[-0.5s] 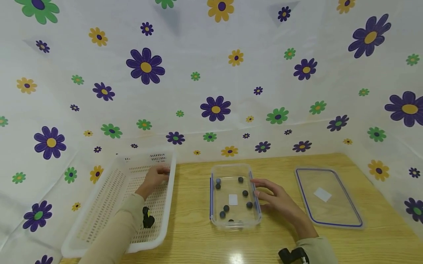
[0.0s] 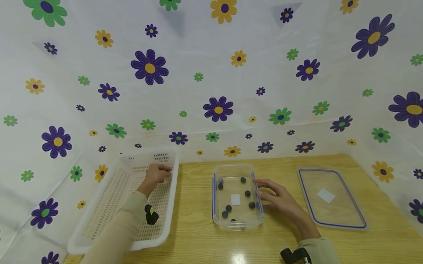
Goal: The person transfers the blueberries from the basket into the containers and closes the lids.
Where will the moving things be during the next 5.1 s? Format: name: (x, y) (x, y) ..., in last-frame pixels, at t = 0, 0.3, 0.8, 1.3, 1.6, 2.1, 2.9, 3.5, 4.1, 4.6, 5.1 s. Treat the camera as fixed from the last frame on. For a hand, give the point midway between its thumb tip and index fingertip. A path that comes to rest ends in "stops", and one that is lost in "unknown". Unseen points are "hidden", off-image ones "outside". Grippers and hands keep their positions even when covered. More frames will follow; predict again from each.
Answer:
blueberry: (165, 162) (164, 159) (171, 153) (185, 163) (197, 162) (218, 173) (228, 182) (242, 203) stops
left hand: (174, 170) (167, 160) (175, 153) (188, 163) (200, 163) (220, 173) (230, 181) (230, 181) (251, 184) (293, 190) (297, 193)
right hand: (256, 184) (256, 184) (255, 184) (255, 184) (255, 185) (255, 185) (255, 185) (255, 183) (282, 175) (331, 173) (349, 187)

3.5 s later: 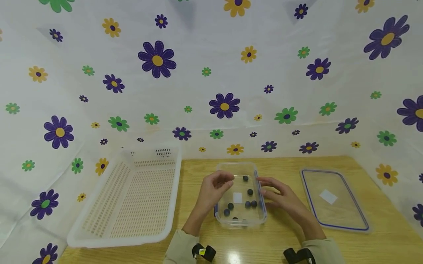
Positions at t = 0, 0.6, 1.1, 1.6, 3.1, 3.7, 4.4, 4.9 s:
clear plastic lid with blue rim: (334, 199) (334, 199) (334, 199) (334, 199) (279, 175) (246, 165) (244, 172) (241, 179)
left hand: (234, 179) (256, 183) (298, 190) (300, 193) (256, 173) (219, 168) (218, 168) (219, 176)
right hand: (259, 182) (287, 175) (336, 175) (353, 189) (302, 168) (276, 164) (267, 168) (260, 176)

